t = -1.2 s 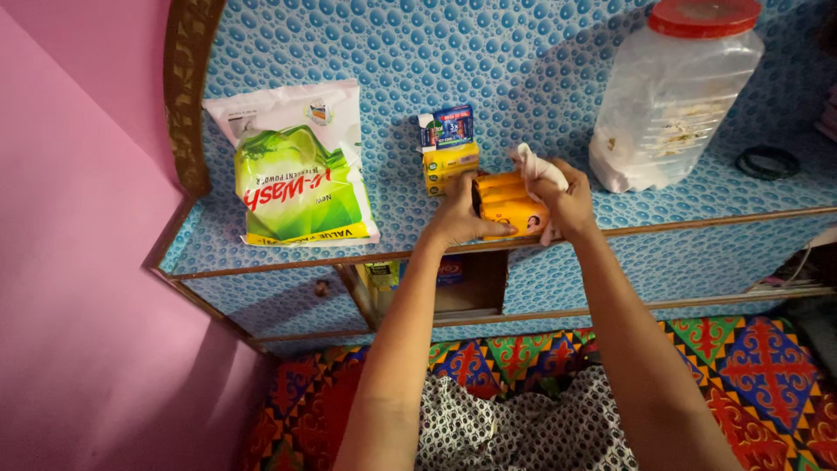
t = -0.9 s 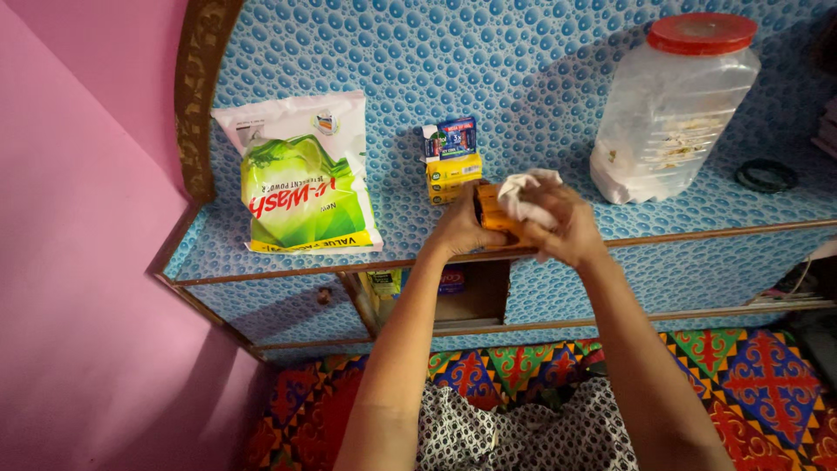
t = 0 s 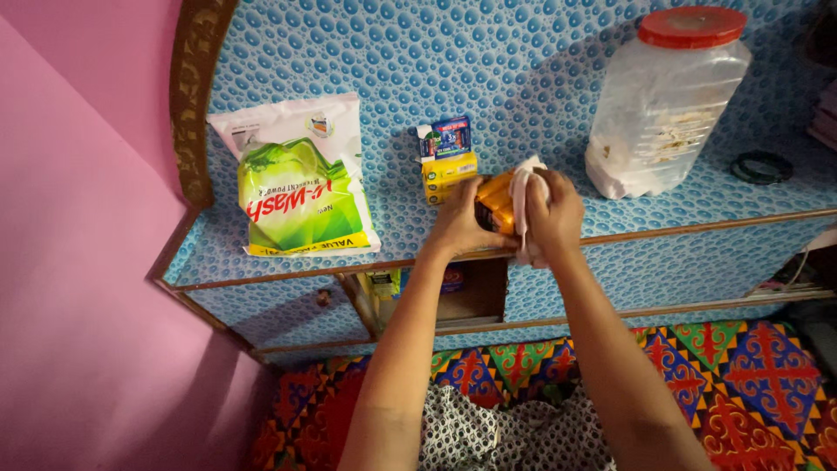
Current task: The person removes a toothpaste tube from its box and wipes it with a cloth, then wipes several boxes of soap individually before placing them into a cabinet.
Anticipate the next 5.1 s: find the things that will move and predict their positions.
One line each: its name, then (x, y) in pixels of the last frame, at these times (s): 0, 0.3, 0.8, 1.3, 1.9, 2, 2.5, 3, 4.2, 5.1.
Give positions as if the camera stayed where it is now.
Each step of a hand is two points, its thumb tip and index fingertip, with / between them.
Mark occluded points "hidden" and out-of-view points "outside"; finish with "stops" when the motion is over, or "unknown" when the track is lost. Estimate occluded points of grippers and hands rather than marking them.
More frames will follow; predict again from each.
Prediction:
pale pink cloth: (527, 199) (526, 197) (531, 204) (533, 205) (505, 189) (508, 185) (522, 211) (517, 205) (522, 201) (529, 189)
left hand: (511, 244)/(479, 175) (506, 244)/(486, 178) (512, 247)/(481, 180) (512, 243)/(479, 178) (504, 235)/(488, 178) (502, 239)/(486, 173) (501, 239)/(477, 176) (501, 224)/(476, 177) (495, 235)/(480, 184) (506, 233)/(471, 172)
right hand: (533, 179)/(535, 169) (517, 216)/(538, 187) (534, 186)/(544, 175) (534, 192)/(545, 184) (469, 202)/(477, 189) (470, 191)/(482, 182) (499, 174)/(500, 167) (507, 212)/(534, 185) (518, 199)/(540, 176) (526, 190)/(546, 165)

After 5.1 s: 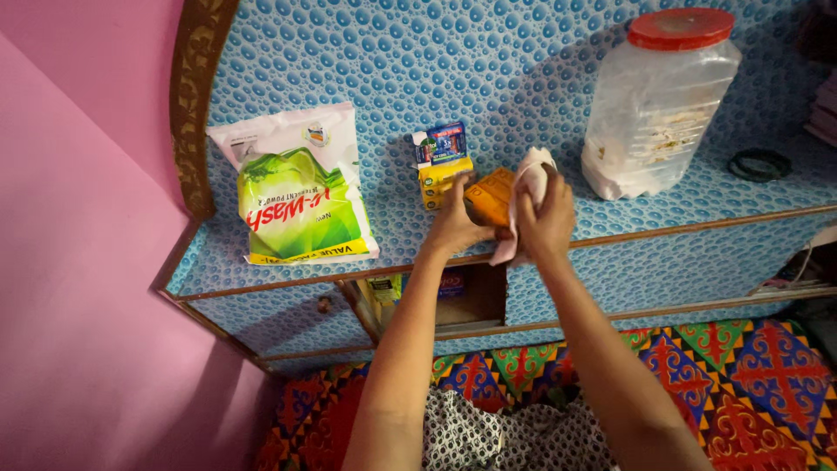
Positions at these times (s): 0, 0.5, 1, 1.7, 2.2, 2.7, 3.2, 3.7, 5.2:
pale pink cloth: (527, 190) (521, 196) (521, 194) (506, 192) (503, 193) (515, 193) (542, 197) (506, 201) (537, 200)
left hand: (506, 234)/(470, 174) (497, 224)/(478, 181) (495, 225)/(479, 188) (491, 224)/(483, 187) (500, 232)/(483, 185) (502, 230)/(485, 199) (507, 237)/(486, 197) (494, 233)/(482, 190) (492, 212)/(479, 189)
right hand: (524, 192)/(545, 166) (507, 209)/(520, 186) (503, 212)/(519, 187) (474, 231)/(477, 202) (497, 161)/(501, 156) (509, 167)/(528, 153) (559, 169)/(568, 157) (501, 231)/(506, 187) (543, 198)/(539, 162)

